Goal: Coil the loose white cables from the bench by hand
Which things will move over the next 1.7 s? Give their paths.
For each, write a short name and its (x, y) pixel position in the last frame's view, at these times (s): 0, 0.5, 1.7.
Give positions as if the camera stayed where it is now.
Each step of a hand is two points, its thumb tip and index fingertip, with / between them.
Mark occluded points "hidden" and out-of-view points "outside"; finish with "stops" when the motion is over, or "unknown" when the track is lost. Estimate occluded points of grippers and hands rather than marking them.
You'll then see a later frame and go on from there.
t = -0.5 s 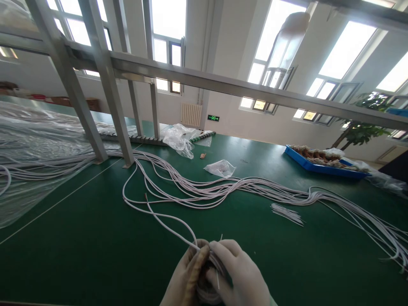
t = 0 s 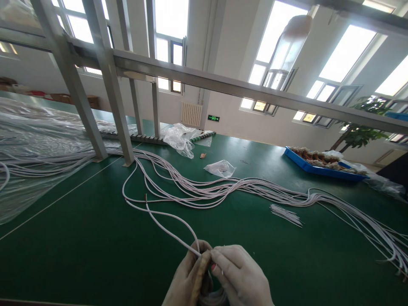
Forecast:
coiled white cable: (210, 285) (208, 280) (204, 279)
white twist tie: (214, 267) (210, 252) (214, 254)
left hand: (214, 260)/(212, 253) (208, 246)/(209, 253) (206, 262)/(205, 257)
right hand: (214, 267)/(206, 257) (213, 249)/(206, 254) (222, 255)/(215, 253)

